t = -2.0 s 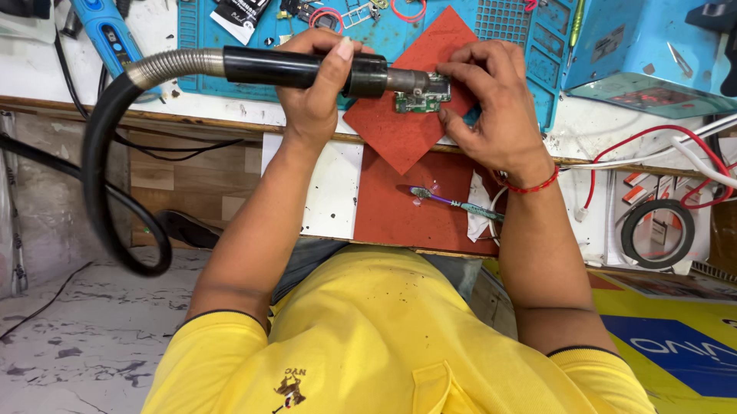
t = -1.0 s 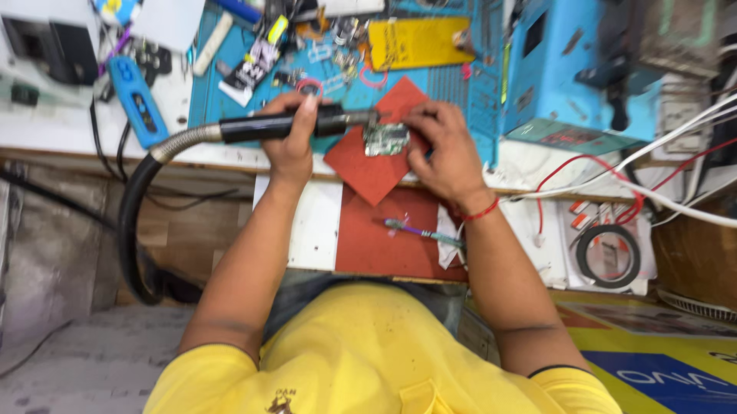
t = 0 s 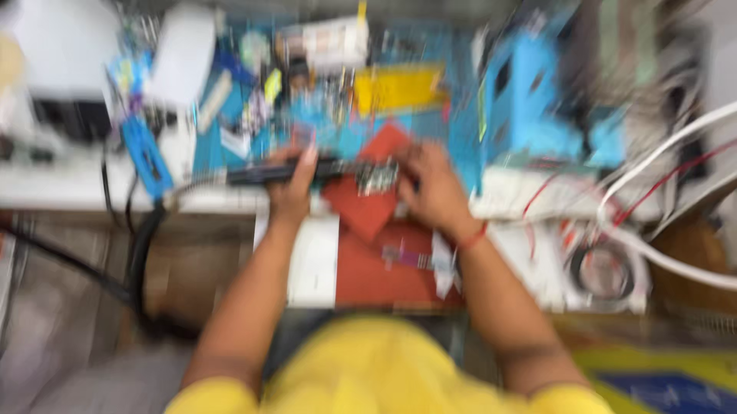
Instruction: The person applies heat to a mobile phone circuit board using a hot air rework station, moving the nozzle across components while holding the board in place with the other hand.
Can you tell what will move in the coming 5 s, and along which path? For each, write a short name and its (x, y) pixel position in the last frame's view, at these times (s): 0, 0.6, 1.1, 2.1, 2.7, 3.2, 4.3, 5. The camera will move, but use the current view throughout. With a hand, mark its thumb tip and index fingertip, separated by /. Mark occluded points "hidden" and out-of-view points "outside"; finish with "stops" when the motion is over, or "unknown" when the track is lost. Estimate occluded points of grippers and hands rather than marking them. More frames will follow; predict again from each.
right hand: (402, 178)/(394, 156) (400, 177)/(391, 154) (401, 175)/(393, 153) (402, 171)/(395, 150) (400, 170)/(392, 149) (401, 171)/(391, 147) (410, 163)/(401, 144) (400, 173)/(389, 153)

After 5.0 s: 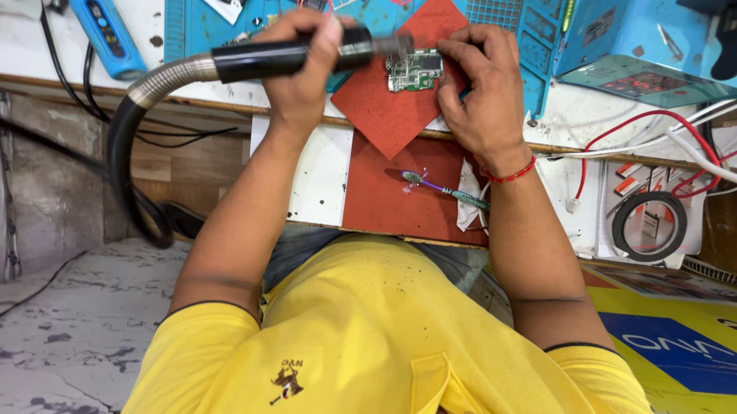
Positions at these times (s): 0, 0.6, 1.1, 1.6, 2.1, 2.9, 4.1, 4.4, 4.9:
black hot air gun with hose: (289, 56) (269, 57) (276, 56) (282, 56) (305, 70) (295, 82) (301, 70) (296, 64) (286, 65)
left hand: (343, 34)/(344, 36) (324, 31)/(328, 34) (332, 33)/(338, 36) (338, 37)/(340, 48) (351, 56)/(348, 56) (347, 60)/(348, 51) (343, 34)/(345, 41) (342, 37)/(343, 44) (344, 45)/(345, 51)
right hand: (449, 78)/(441, 45) (452, 83)/(444, 53) (430, 96)/(435, 51) (451, 81)/(442, 51) (451, 84)/(445, 50) (447, 88)/(444, 58) (455, 84)/(449, 57) (452, 84)/(449, 56) (449, 88)/(444, 61)

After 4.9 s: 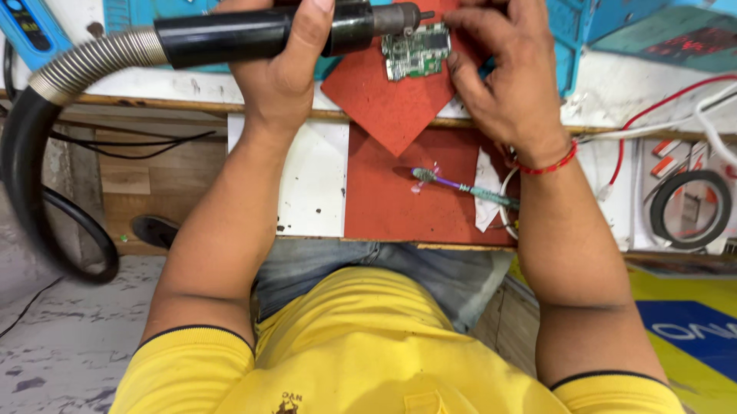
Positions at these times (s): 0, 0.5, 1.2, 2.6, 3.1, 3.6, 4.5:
black hot air gun with hose: (260, 34) (271, 32) (277, 44) (266, 11) (225, 35) (240, 33) (274, 29)
left hand: (333, 5)/(334, 13) (329, 7)/(333, 13) outside/(331, 4) outside (285, 13)/(279, 34) unknown

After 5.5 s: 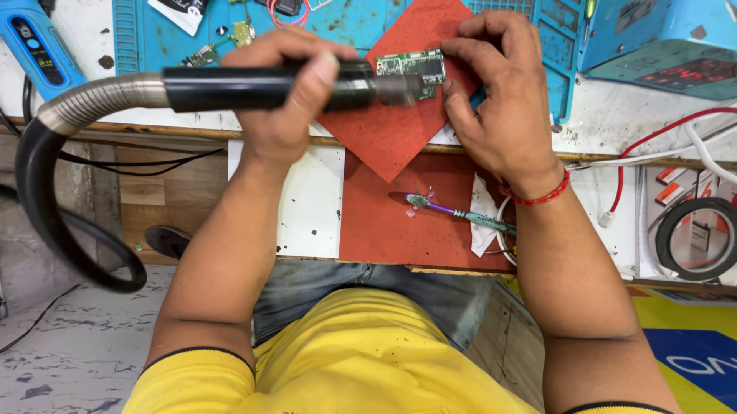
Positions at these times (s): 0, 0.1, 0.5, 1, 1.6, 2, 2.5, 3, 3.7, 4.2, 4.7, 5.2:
black hot air gun with hose: (267, 87) (260, 81) (270, 90) (262, 78) (270, 83) (282, 87) (272, 85) (258, 79) (277, 87) (285, 94) (275, 86) (270, 73)

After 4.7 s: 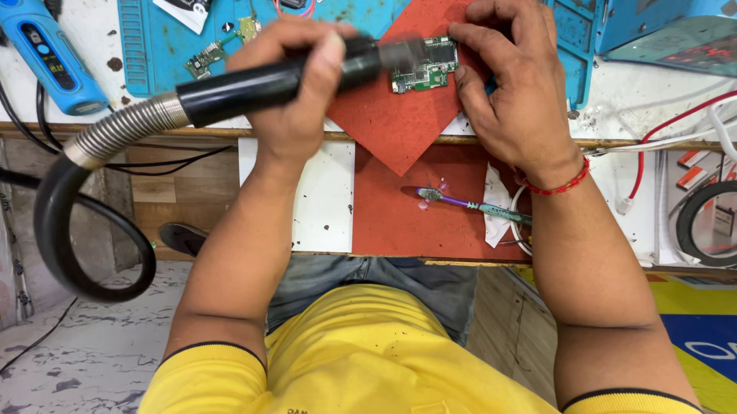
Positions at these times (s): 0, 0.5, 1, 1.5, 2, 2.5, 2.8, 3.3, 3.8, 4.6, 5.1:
black hot air gun with hose: (278, 83) (272, 69) (270, 76) (284, 86) (272, 85) (269, 77) (269, 73) (267, 68) (291, 79) (274, 70) (289, 79)
left hand: (328, 42)/(330, 42) (335, 39)/(335, 33) (330, 46)/(335, 44) (331, 46)/(332, 46) (322, 61)/(323, 71) (326, 48)/(319, 53) (323, 38)/(321, 45) (322, 37)/(324, 40) (340, 43)/(343, 43) (339, 42)/(341, 35) (350, 46)/(349, 32)
right hand: (467, 75)/(459, 38) (469, 75)/(462, 40) (469, 77)/(462, 42) (469, 69)/(466, 39) (462, 100)/(469, 65) (475, 89)/(484, 61) (443, 230)/(443, 227) (442, 227)/(436, 215) (472, 79)/(469, 28) (475, 79)/(463, 46) (467, 81)/(461, 45)

